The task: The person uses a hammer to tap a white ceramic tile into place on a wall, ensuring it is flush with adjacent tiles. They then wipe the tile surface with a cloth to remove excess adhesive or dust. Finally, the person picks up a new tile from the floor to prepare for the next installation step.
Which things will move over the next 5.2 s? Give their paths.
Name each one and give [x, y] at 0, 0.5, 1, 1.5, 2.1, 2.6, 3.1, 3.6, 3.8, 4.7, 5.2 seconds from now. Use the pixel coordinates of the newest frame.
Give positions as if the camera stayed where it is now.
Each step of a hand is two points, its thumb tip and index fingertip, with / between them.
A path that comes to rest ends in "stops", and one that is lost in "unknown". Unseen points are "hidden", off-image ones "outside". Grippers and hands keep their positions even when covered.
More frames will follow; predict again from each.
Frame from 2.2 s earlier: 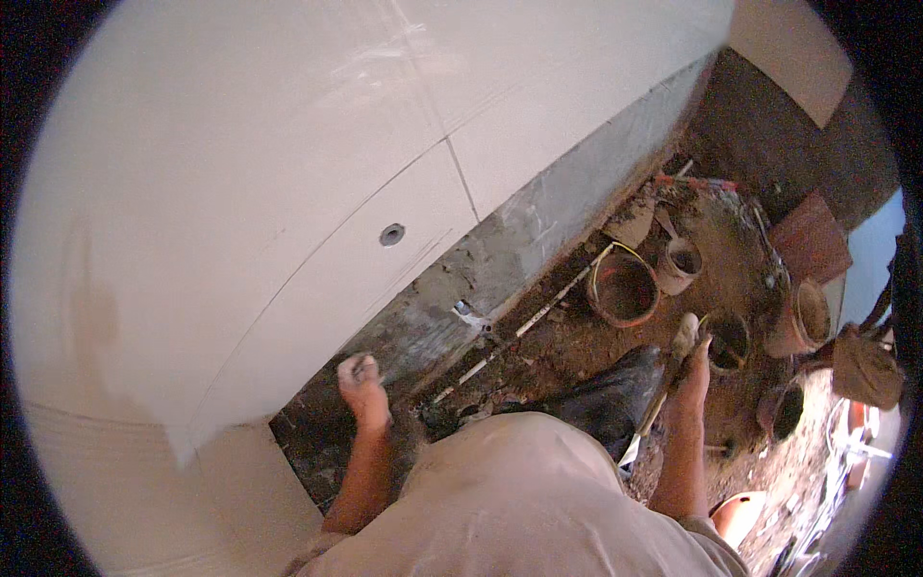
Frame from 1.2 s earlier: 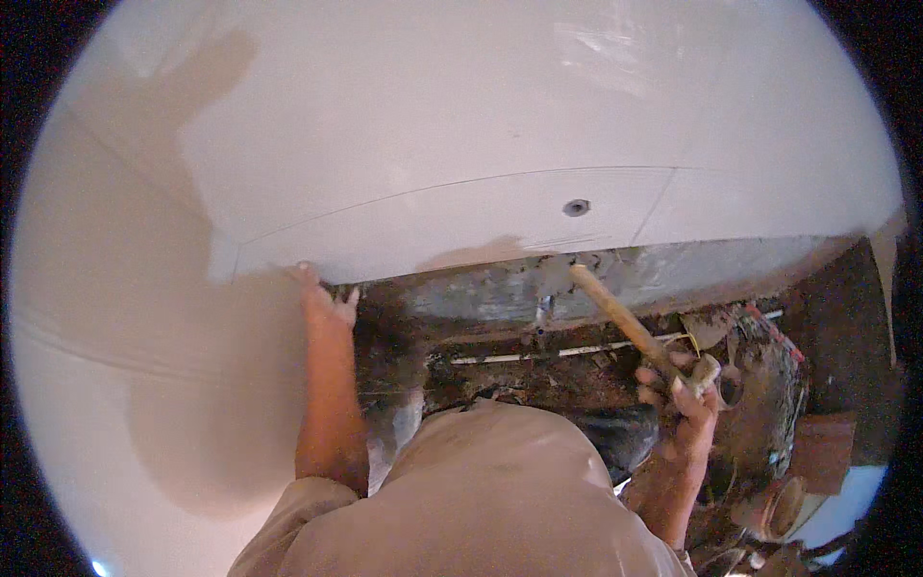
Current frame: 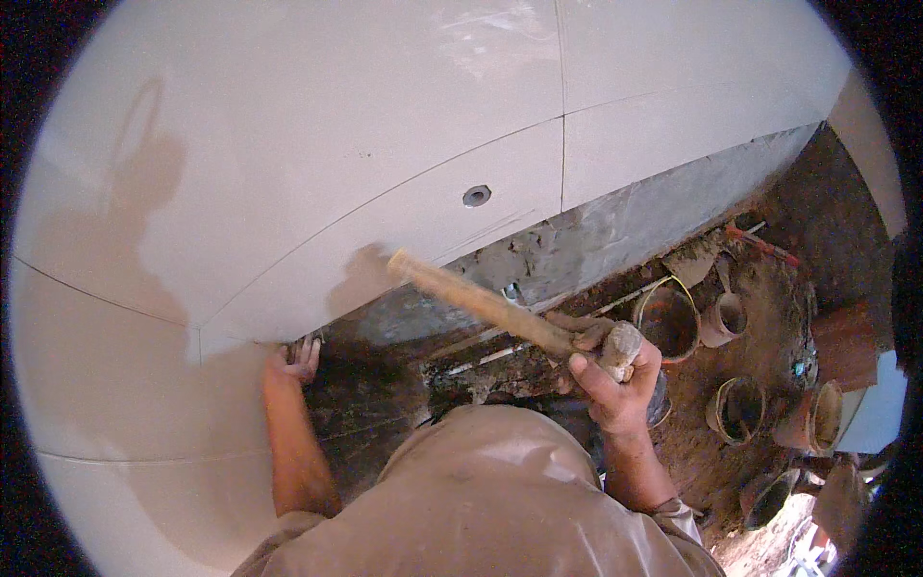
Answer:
wooden-handled hammer: [512, 317] [507, 329] [505, 361] [599, 287] [578, 319] [562, 320] [546, 349] [637, 275] [574, 317] [603, 367] [605, 362]
left hand: [281, 344]/[293, 335] [283, 344]/[293, 334] [279, 345]/[292, 337] [277, 342]/[288, 337] [272, 344]/[286, 341] [273, 341]/[287, 339] [272, 337]/[283, 333] [274, 336]/[287, 332] [271, 339]/[281, 336] [439, 270]/[442, 234] [440, 254]/[464, 213]
right hand: [578, 357]/[587, 343] [558, 368]/[570, 364] [567, 392]/[576, 375] [612, 354]/[630, 344] [630, 367]/[638, 344] [600, 368]/[614, 358] [609, 367]/[618, 349] [633, 341]/[653, 332] [624, 368]/[641, 347] [632, 386]/[640, 379] [630, 380]/[635, 371]

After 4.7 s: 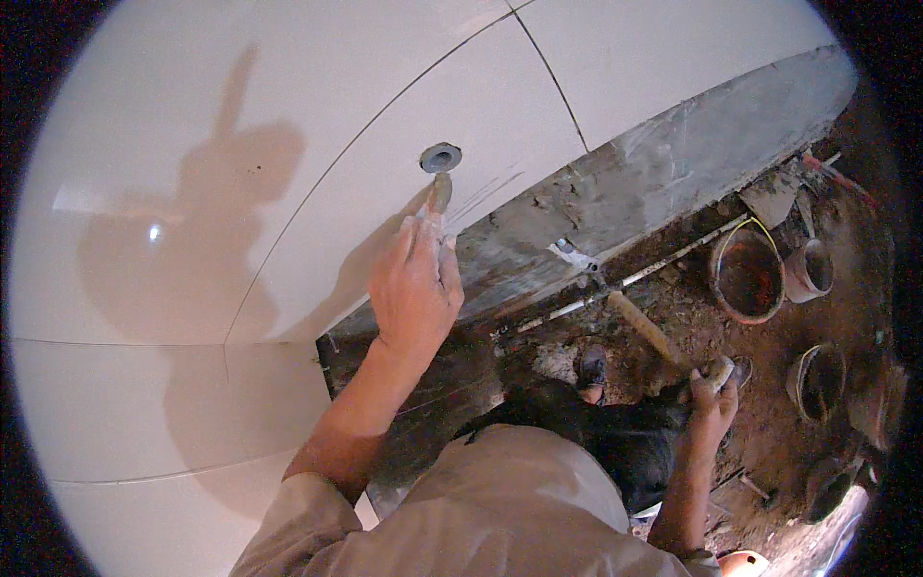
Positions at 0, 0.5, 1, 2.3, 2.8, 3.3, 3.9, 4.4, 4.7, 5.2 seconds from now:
wooden-handled hammer: [666, 346] [670, 339] [623, 341] [625, 310] [621, 242] [625, 277] [605, 277] [793, 476] [764, 339] [514, 334]
left hand: [438, 249]/[430, 207] [429, 233]/[443, 180] [472, 222]/[459, 163] [507, 132]/[475, 57] [544, 61]/outside [304, 234]/[201, 254] [307, 277]/[250, 276] [639, 274]/[629, 259] [542, 247]/[544, 261] [414, 329]/[425, 340]
right hand: [699, 375]/[710, 364] [698, 365]/[706, 352] [675, 341]/[674, 340] [687, 332]/[683, 325] [696, 277]/[693, 269] [709, 298]/[703, 275] [712, 287]/[719, 277] [784, 496]/[786, 490] [794, 409]/[799, 386] [565, 466]/[547, 389]

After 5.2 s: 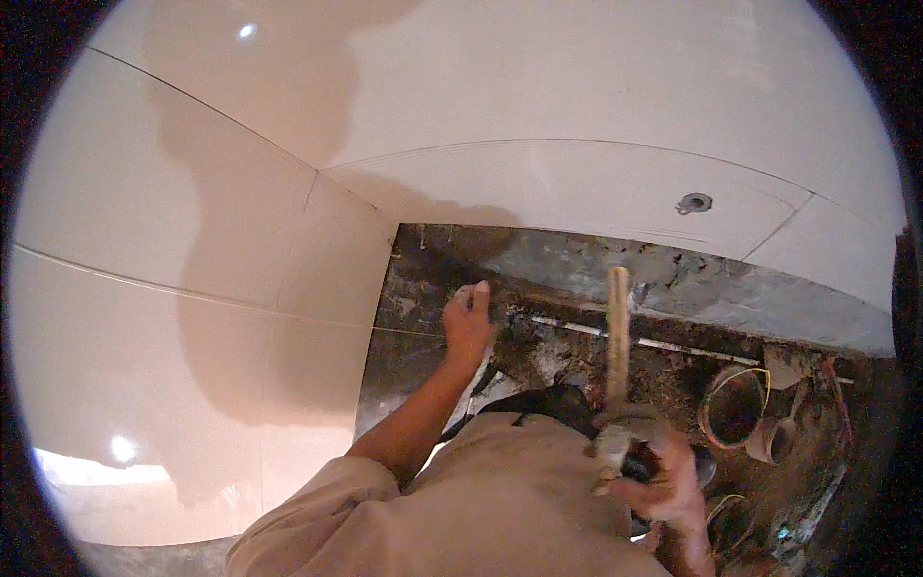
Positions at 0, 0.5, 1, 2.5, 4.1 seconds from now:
wooden-handled hammer: [617, 372] [565, 359] [554, 334] [608, 576] hidden
dirty gray cloth: hidden hidden hidden [625, 523] [825, 266]
left hand: [485, 286]/[483, 299] [435, 281]/[435, 295] [420, 226]/[378, 224] [633, 377]/[631, 357] [562, 347]/[572, 339]
right hand: [595, 496]/[615, 430] [512, 480]/[520, 420] [490, 447]/[488, 416] [635, 561]/[623, 576] [827, 279]/[837, 268]

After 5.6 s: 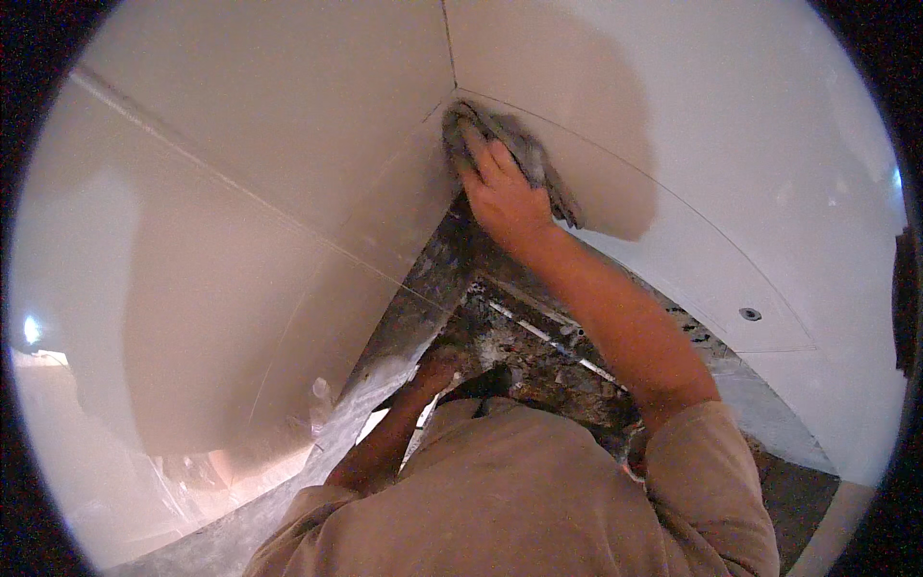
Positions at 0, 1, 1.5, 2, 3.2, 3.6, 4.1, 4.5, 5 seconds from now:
dirty gray cloth: [500, 150] [447, 191] [410, 219] [451, 283] [501, 201] [522, 193] [751, 353] [694, 323] [756, 283]
left hand: [463, 359]/[462, 356] [430, 368]/[431, 366] [437, 367]/[435, 367] [442, 379]/[433, 375] [446, 353]/[441, 358] [446, 360]/[447, 363] [436, 347]/[431, 347] [455, 332]/[445, 330] [456, 327]/[449, 324]
right hand: [475, 190]/[462, 163] [458, 180]/[457, 175] [393, 237]/[413, 188] [459, 270]/[461, 266] [494, 227]/[491, 216] [503, 220]/[498, 199] [744, 355]/[759, 343] [715, 323]/[710, 324] [761, 299]/[788, 296]

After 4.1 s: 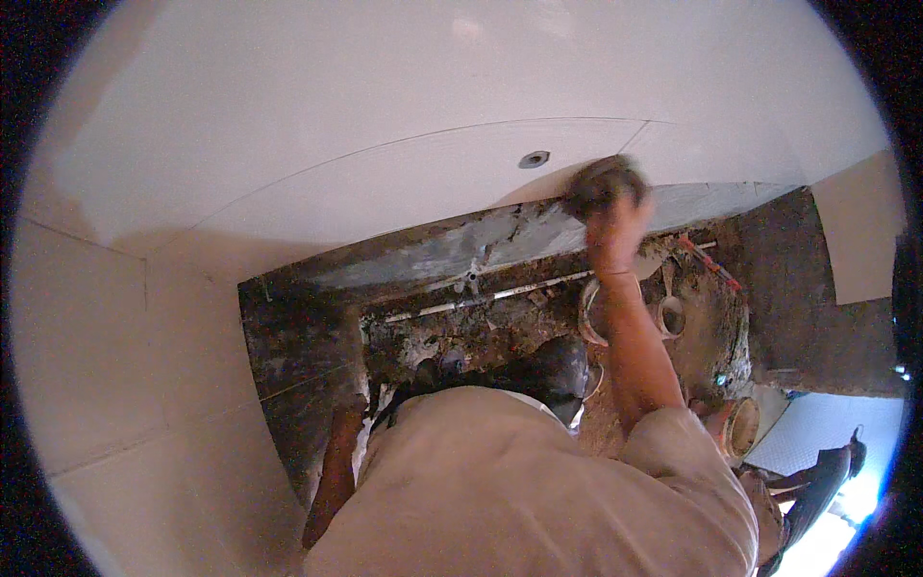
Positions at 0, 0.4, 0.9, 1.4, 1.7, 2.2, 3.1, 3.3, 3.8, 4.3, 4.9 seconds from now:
dirty gray cloth: [603, 188] [519, 211] [550, 125] [254, 105] [355, 179] [598, 170] [631, 346] [615, 319] [669, 369] [736, 347] [728, 382]
left hand: [360, 399]/[360, 400] [364, 375]/[359, 378] [363, 370]/[360, 371] [363, 373]/[358, 371] [373, 363]/[370, 363] [360, 351]/[356, 350] [516, 313]/[507, 308] [609, 302]/[598, 311] [675, 356]/[670, 348] [712, 380]/[707, 371] [510, 539]/[514, 538]
right hand: [599, 195]/[603, 172] [534, 197]/[540, 198] [540, 141]/[572, 110] [219, 177]/[204, 123] [354, 224]/[324, 208] [586, 186]/[611, 160] [656, 341]/[637, 322] [646, 332]/[626, 315] [688, 359]/[672, 360] [753, 321]/[740, 315] [728, 365]/[726, 364]

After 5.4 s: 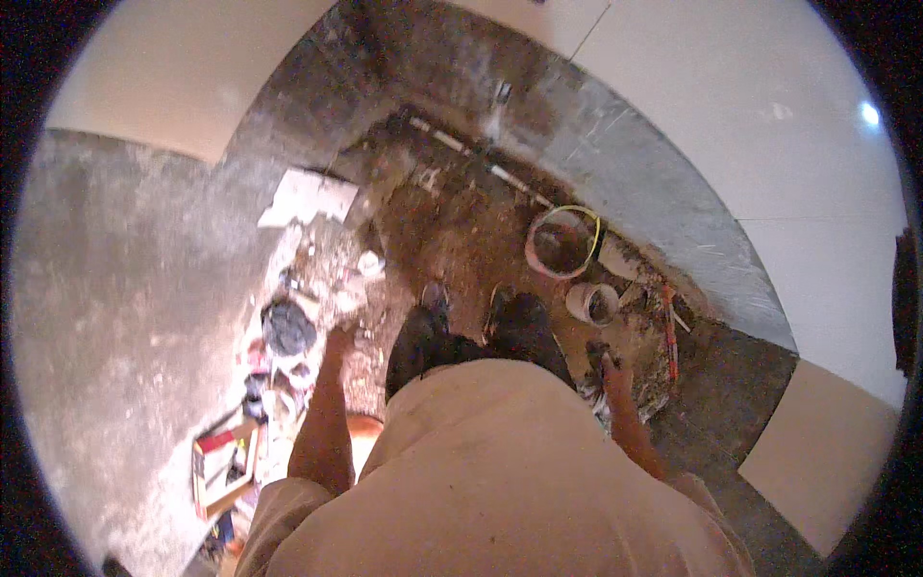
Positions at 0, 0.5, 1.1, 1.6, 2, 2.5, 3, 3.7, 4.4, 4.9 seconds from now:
dirty gray cloth: [597, 375] [600, 309] [585, 331] [532, 393] [540, 308] [547, 355] [571, 351] [445, 414] [435, 371] [386, 366]
left hand: [355, 324]/[357, 322] [372, 429]/[371, 431] [326, 389]/[329, 390] [303, 435]/[316, 438] [299, 396]/[299, 405] [280, 349]/[281, 355] [360, 199]/[360, 192] [352, 222]/[353, 219] [501, 228]/[509, 225] [529, 257]/[537, 263]
right hand: [601, 358]/[609, 352] [600, 283]/[618, 282] [587, 306]/[600, 301] [522, 373]/[536, 361] [543, 307]/[566, 314] [554, 332]/[568, 330] [590, 344]/[597, 349] [464, 412]/[458, 410] [441, 367]/[437, 370] [388, 365]/[385, 371]

